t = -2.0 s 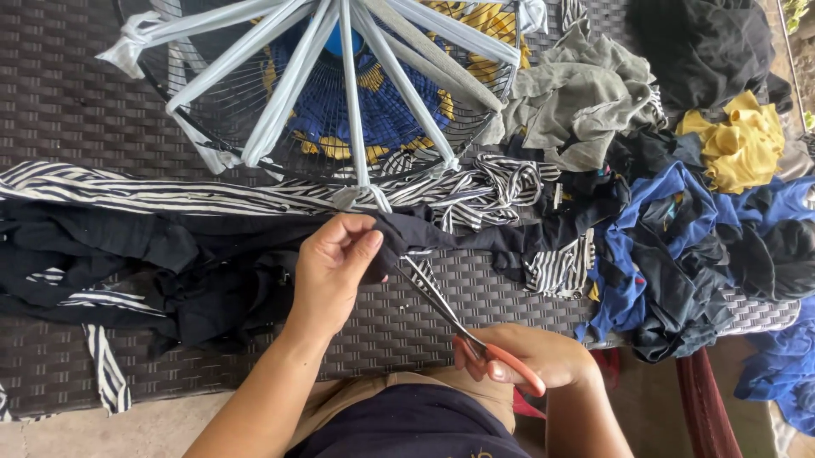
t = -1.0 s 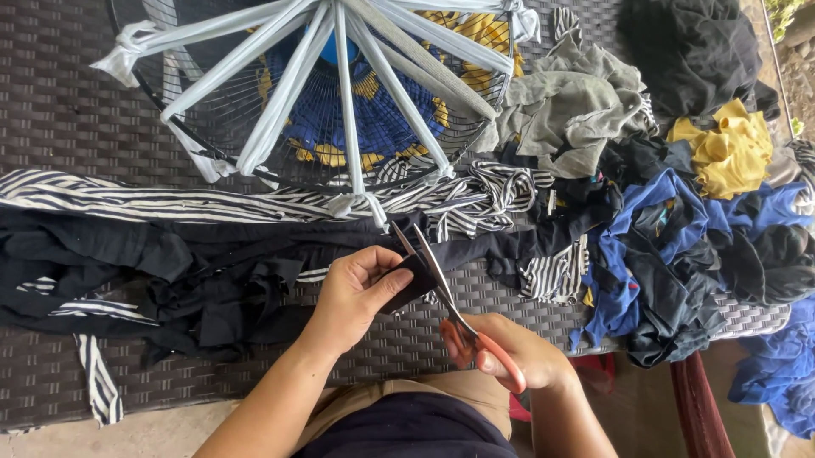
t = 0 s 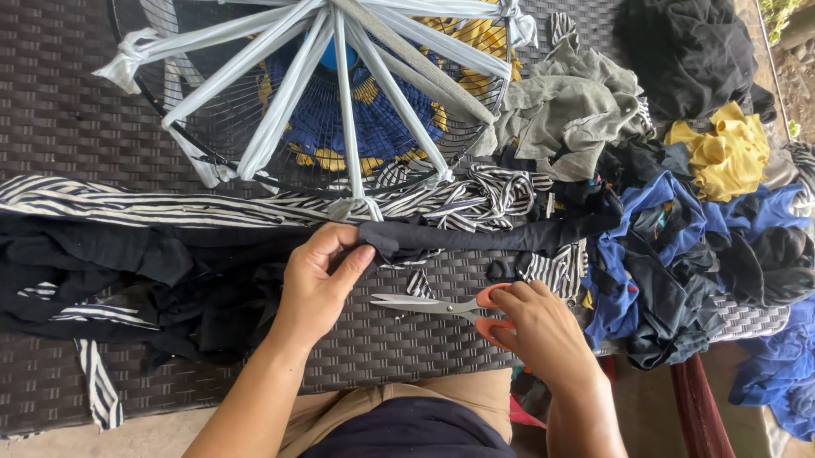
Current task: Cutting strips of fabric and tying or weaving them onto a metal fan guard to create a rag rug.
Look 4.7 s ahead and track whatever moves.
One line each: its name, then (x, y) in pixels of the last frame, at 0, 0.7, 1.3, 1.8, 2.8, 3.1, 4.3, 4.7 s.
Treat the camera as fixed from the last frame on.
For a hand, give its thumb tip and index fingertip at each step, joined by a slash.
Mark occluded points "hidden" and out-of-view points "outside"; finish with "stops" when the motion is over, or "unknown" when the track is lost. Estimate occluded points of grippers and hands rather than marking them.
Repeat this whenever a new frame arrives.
orange-handled scissors: (456, 309) (440, 311) (440, 311) (440, 311) (437, 306) (448, 305) (506, 250) (510, 259)
black fabric strip: (401, 238) (425, 284) (486, 266) (411, 245) (393, 271) (387, 268) (414, 292) (424, 287)
left hand: (371, 252)/(371, 249) (434, 299)/(428, 285) (266, 297)/(262, 278) (365, 267)/(361, 245) (390, 271)/(398, 269) (374, 261)/(390, 253) (422, 294)/(418, 286) (427, 300)/(428, 288)
right hand: (489, 331)/(491, 297) (447, 303)/(458, 276) (776, 256)/(745, 251) (466, 261)/(463, 260) (481, 318)/(484, 284) (484, 327)/(491, 299) (445, 295)/(463, 275) (437, 302)/(457, 282)

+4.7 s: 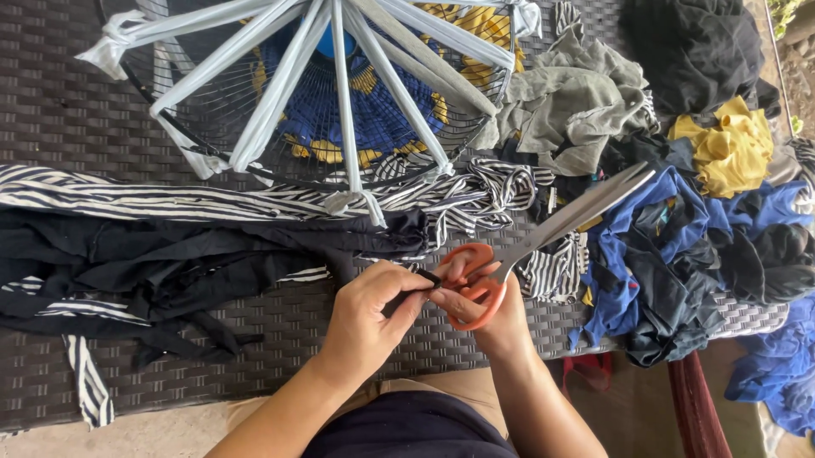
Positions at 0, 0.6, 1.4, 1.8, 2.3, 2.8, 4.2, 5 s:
orange-handled scissors: (512, 258) (519, 265) (519, 255) (521, 255) (518, 259) (461, 289) (449, 317) (523, 231)
black fabric strip: (420, 282) (427, 286) (425, 295) (425, 290) (423, 289) (362, 262) (373, 266) (371, 289)
left hand: (423, 296)/(424, 284) (423, 291)/(423, 285) (431, 299)/(424, 280) (431, 300)/(424, 290) (423, 293)/(413, 294) (388, 257)/(389, 253) (397, 265)/(397, 264) (346, 294)/(331, 286)
right hand: (434, 298)/(454, 278) (442, 297)/(459, 277) (450, 289)/(467, 272) (451, 287)/(467, 273) (442, 297)/(459, 275) (457, 326)/(446, 301) (464, 362)/(461, 345) (468, 256)/(477, 245)

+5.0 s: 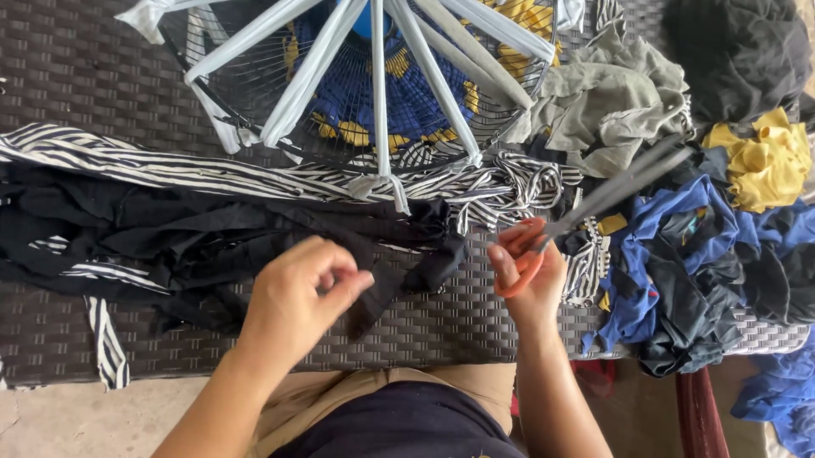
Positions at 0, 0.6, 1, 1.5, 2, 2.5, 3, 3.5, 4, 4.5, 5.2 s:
orange-handled scissors: (550, 233) (498, 234) (499, 234) (532, 256) (501, 195) (519, 212) (519, 220) (505, 223) (509, 225) (531, 222) (530, 213)
black fabric strip: (395, 277) (351, 266) (231, 247) (446, 244) (432, 216) (451, 223) (436, 222) (440, 214) (446, 225) (444, 220) (434, 229)
left hand: (370, 281)/(355, 271) (267, 264)/(260, 257) (100, 184)/(95, 184) (436, 235)/(438, 227) (428, 195)/(434, 179) (434, 228)/(440, 209) (425, 209)/(421, 200) (428, 216)/(434, 197) (437, 226)/(444, 204) (445, 234)/(442, 200) (447, 232)/(439, 220)
right hand: (493, 254)/(502, 243) (466, 259)/(463, 258) (472, 254)/(464, 258) (477, 257)/(486, 253) (453, 213)/(455, 207) (463, 227)/(462, 216) (453, 227)/(459, 225) (437, 232)/(454, 215) (449, 226)/(463, 217) (460, 224)/(475, 217) (454, 226)/(477, 216)

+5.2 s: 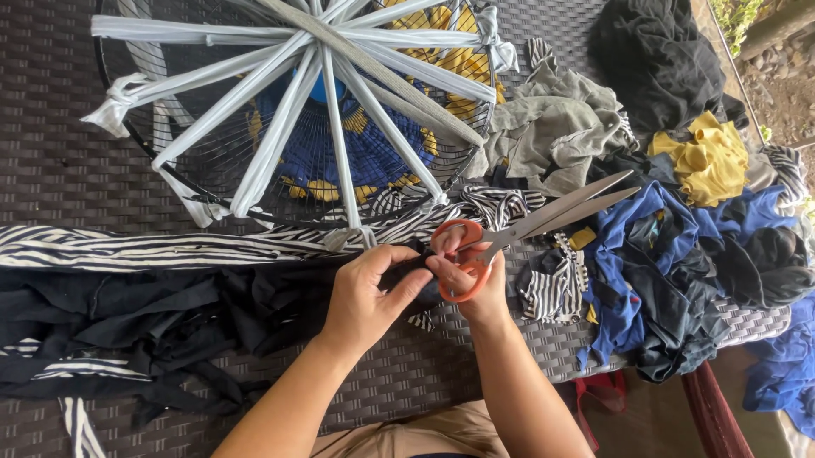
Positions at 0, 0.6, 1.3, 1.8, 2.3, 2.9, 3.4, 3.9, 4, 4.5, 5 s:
orange-handled scissors: (498, 240) (493, 237) (454, 337) (456, 335) (459, 334) (523, 315) (521, 249) (514, 251) stops
black fabric strip: (410, 270) (417, 259) (409, 287) (413, 289) (416, 287) (423, 289) (421, 283) (459, 280) (488, 274) (573, 324) (424, 292)
left hand: (422, 271)/(412, 261) (410, 263)/(406, 258) (417, 271)/(414, 272) (423, 276)/(420, 274) (425, 278)/(422, 275) (420, 271)/(419, 274) (428, 278)/(428, 276) (431, 284)/(429, 277) (427, 277)/(425, 266) (437, 294)/(439, 270) (422, 276)/(420, 265)
right hand: (429, 264)/(449, 251) (437, 264)/(450, 255) (448, 369)/(460, 355) (455, 364)/(468, 358) (457, 363)/(470, 359) (490, 317)/(508, 302) (524, 278)/(539, 253) (489, 274)/(491, 267) (579, 268)/(571, 261) outside (432, 296)/(435, 289)

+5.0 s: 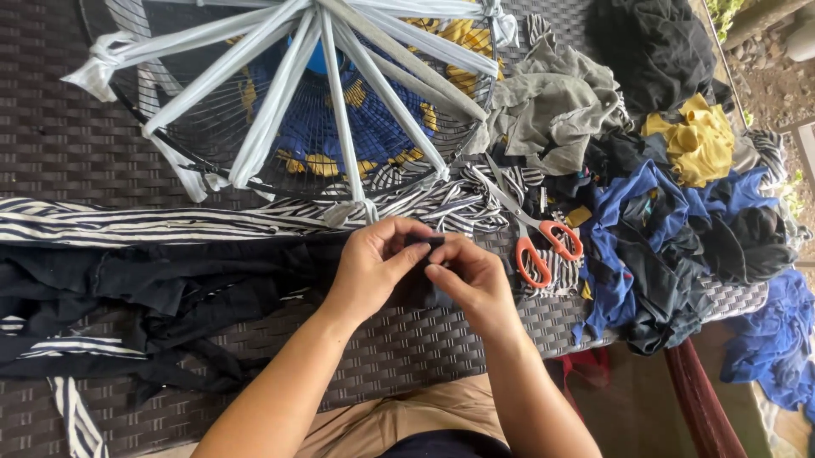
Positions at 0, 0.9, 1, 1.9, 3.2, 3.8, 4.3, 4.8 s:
right hand: (436, 268)/(439, 261) (436, 251)/(441, 248) (437, 250)/(441, 250) (448, 249)/(445, 247) (463, 244)/(461, 246) (457, 256)/(457, 255) stops

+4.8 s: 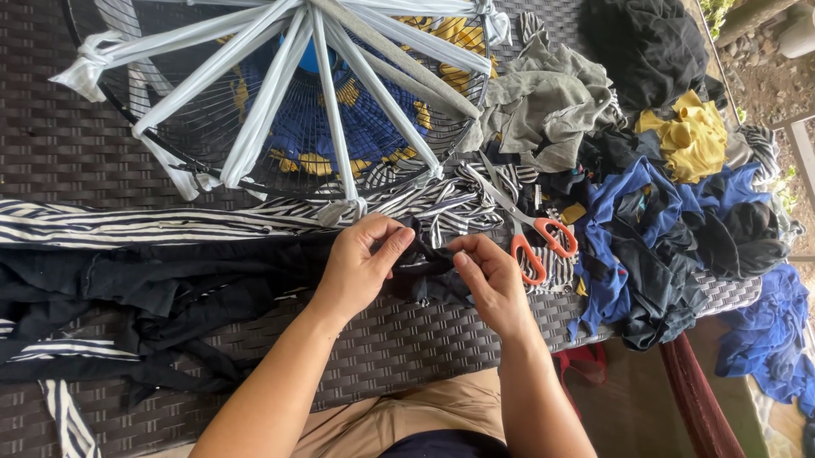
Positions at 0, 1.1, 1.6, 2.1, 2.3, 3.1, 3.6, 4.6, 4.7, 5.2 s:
black fabric strip: (430, 265) (430, 268) (432, 263) (430, 265) (438, 270) (457, 278) (474, 265) (435, 255) (426, 248) (421, 244)
left hand: (412, 235)/(406, 247) (415, 240)/(414, 220) (419, 250)/(419, 250) (415, 257)/(428, 251) (425, 265)/(439, 253) (433, 288)/(425, 278) (393, 244)/(396, 241) (411, 237)/(402, 237) (407, 234)/(398, 235) (395, 225)/(388, 226)
right hand: (457, 257)/(450, 249) (449, 256)/(449, 253) (445, 255)/(448, 248) (439, 248)/(445, 242) (440, 250)/(448, 243) (493, 255)/(492, 247) (542, 286)/(536, 282) (426, 262)/(442, 239) (417, 257)/(430, 247) (375, 295)/(414, 294)

